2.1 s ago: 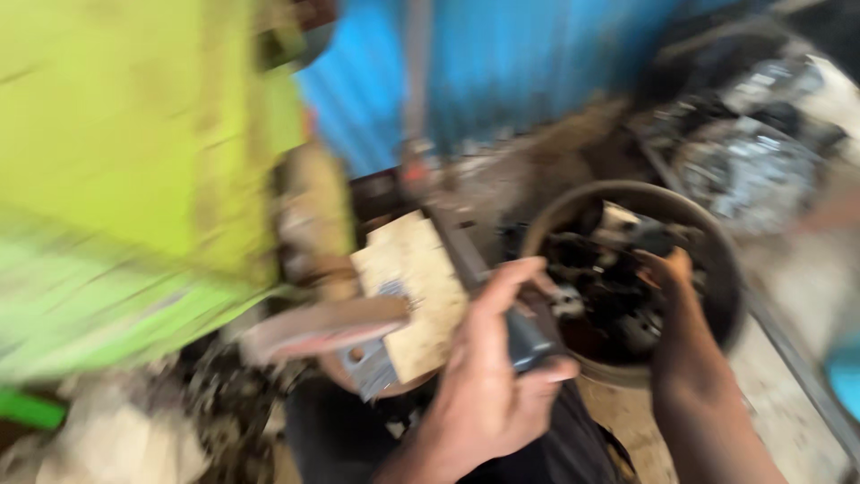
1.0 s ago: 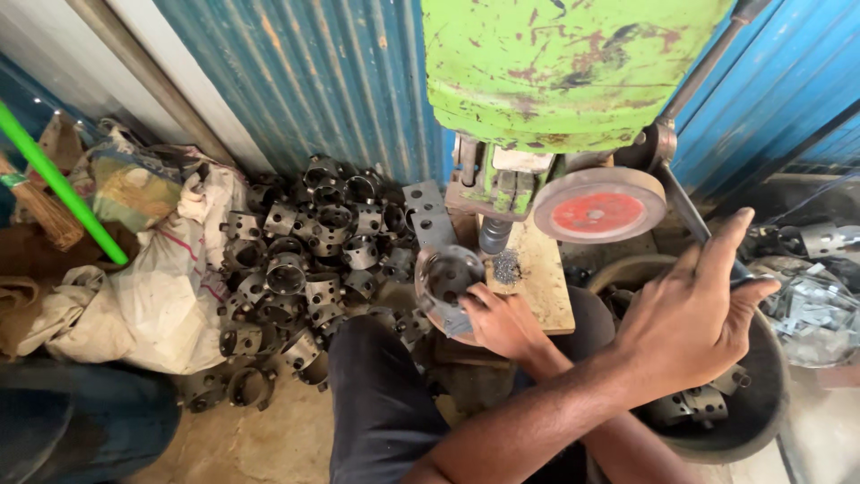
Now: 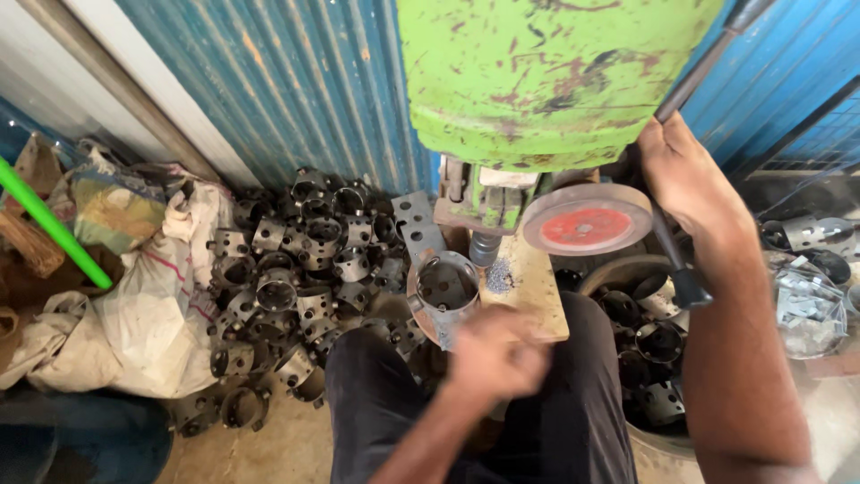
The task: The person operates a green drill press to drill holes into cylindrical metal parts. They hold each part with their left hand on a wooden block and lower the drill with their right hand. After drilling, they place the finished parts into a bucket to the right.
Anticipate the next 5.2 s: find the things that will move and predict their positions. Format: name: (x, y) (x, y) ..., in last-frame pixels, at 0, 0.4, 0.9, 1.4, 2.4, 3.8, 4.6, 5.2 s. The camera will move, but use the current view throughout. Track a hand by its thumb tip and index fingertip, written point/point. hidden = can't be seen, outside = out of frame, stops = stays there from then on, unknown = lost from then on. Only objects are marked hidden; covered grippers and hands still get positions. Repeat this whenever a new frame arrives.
drill press feed lever with black knobs: (648, 145) (642, 157) (638, 163) (630, 163) (634, 159) stops
left hand: (541, 330)/(533, 321) (474, 309)/(441, 243) (469, 298)/(443, 239) (465, 297)/(439, 239) (465, 299)/(441, 240) (460, 306)/(447, 241) stops
right hand: (645, 117)/(633, 96) (631, 133)/(628, 94) (616, 146)/(614, 114) (600, 149)/(603, 113) (633, 131)/(650, 106) (631, 145)/(636, 143) stops

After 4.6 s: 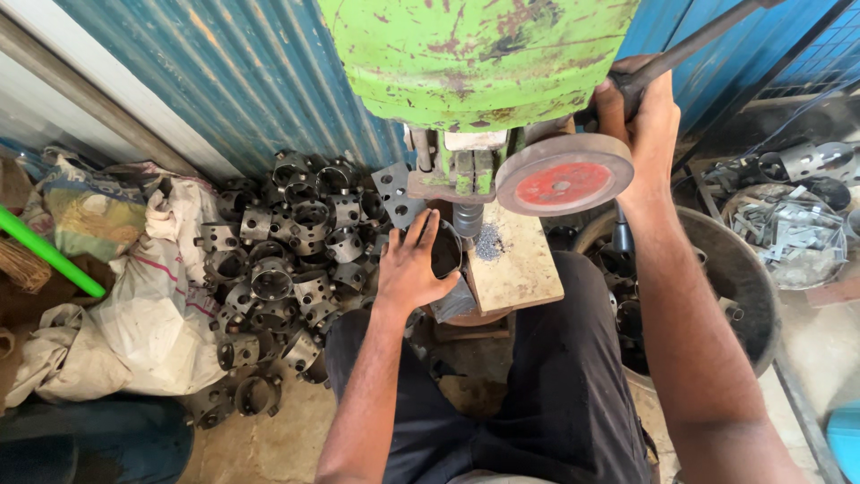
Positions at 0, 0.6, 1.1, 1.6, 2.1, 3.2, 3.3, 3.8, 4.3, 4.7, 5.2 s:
left hand: (453, 277)/(434, 210) (452, 276)/(433, 211) (451, 276)/(432, 212) (453, 275)/(432, 208) (448, 261)/(393, 214) (454, 275)/(428, 213) (454, 274)/(427, 213) (454, 273)/(429, 213) (453, 265)/(427, 205) (450, 263)/(425, 206) (452, 262)/(417, 209)
right hand: (607, 78)/(613, 80) (608, 80)/(616, 78) (607, 76)/(614, 79) (601, 66)/(604, 56) (598, 67)/(594, 56) (602, 69)/(583, 61) (599, 70)/(581, 64) (607, 73)/(603, 54) (599, 83)/(608, 69) (599, 103)/(623, 78) (602, 94)/(604, 73)

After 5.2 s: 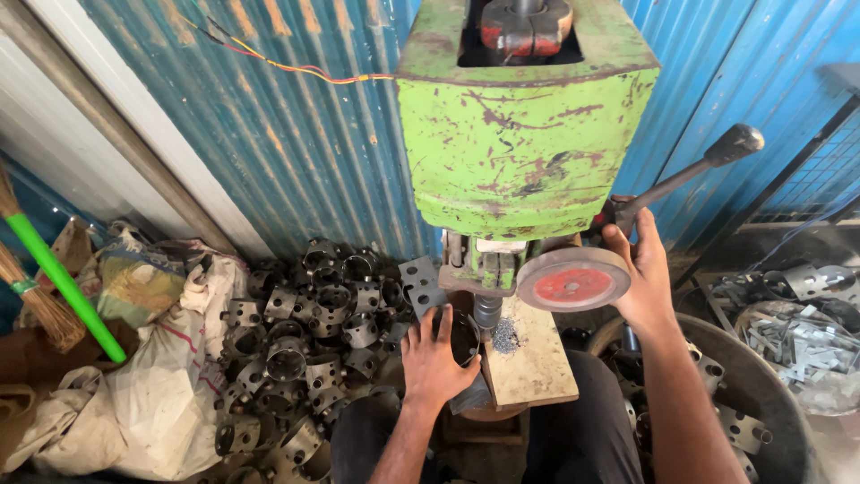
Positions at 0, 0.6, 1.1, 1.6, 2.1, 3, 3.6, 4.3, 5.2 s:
right hand: (608, 223)/(609, 206) (600, 211)/(616, 206) (599, 212)/(609, 215) (610, 224)/(626, 205) (611, 222)/(620, 216) (611, 222)/(612, 225) (610, 229)/(626, 209) (607, 234)/(616, 210) (607, 289)/(601, 276)

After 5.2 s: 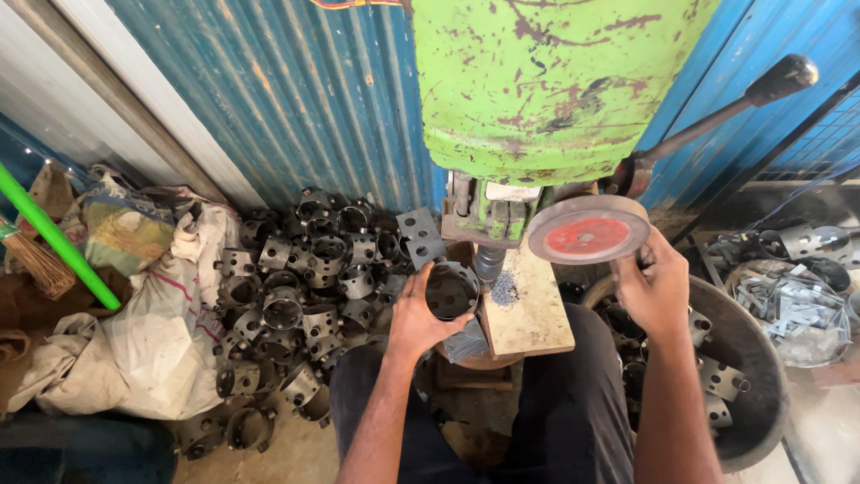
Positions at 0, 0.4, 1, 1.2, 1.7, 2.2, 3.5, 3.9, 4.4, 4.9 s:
left hand: (470, 315)/(432, 256) (468, 314)/(432, 256) (469, 318)/(430, 256) (470, 315)/(432, 255) (469, 316)/(432, 255) (466, 315)/(433, 251) (466, 313)/(432, 249) (467, 314)/(414, 264) (475, 327)/(437, 255) (475, 314)/(428, 257)
right hand: (617, 240)/(611, 227) (623, 239)/(617, 228) (630, 244)/(618, 235) (628, 238)/(618, 227) (630, 237)/(617, 235) (634, 240)/(616, 241) (625, 235)/(609, 231) (676, 225)/(667, 205) (654, 222)/(627, 210) (661, 236)/(630, 230)

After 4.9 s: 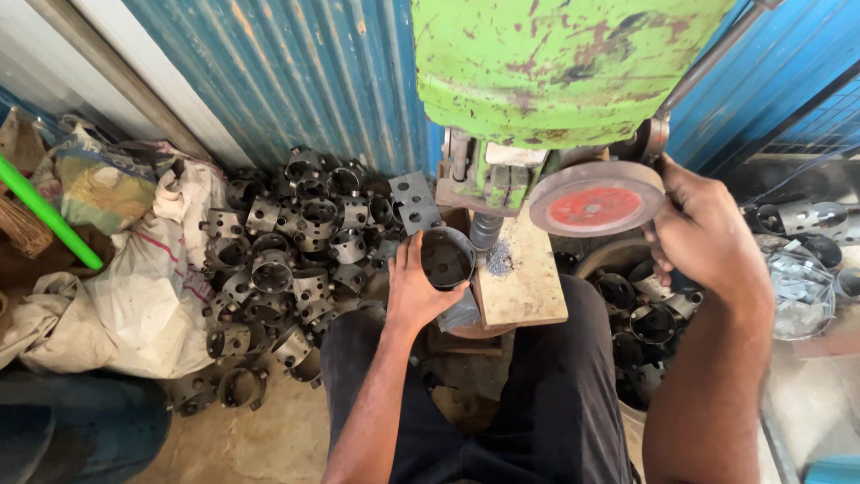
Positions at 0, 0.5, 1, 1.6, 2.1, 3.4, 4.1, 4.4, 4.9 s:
right hand: (666, 209)/(633, 202) (660, 200)/(644, 209) (664, 204)/(639, 201) (630, 199)/(612, 184) (636, 200)/(619, 188) (639, 202)/(617, 189) (633, 196)/(618, 187) (632, 198)/(619, 180) (633, 196)/(619, 176)

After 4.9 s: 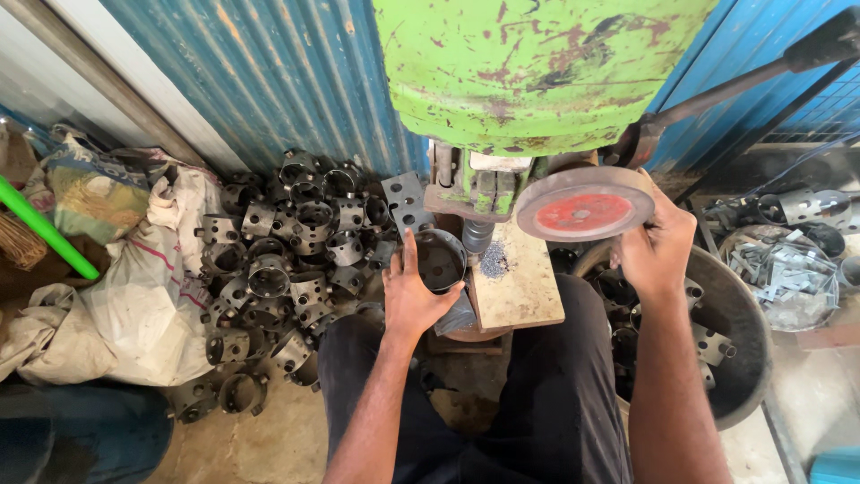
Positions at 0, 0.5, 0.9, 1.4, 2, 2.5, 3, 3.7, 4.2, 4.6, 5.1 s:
right hand: (625, 200)/(610, 179) (625, 197)/(610, 179) (621, 198)/(605, 188) (666, 203)/(655, 218) (663, 203)/(651, 219) (665, 209)/(652, 219) (655, 210)/(631, 210) (625, 207)/(612, 201) (610, 217)/(599, 206) (615, 215)/(604, 206) (620, 212)/(605, 206)

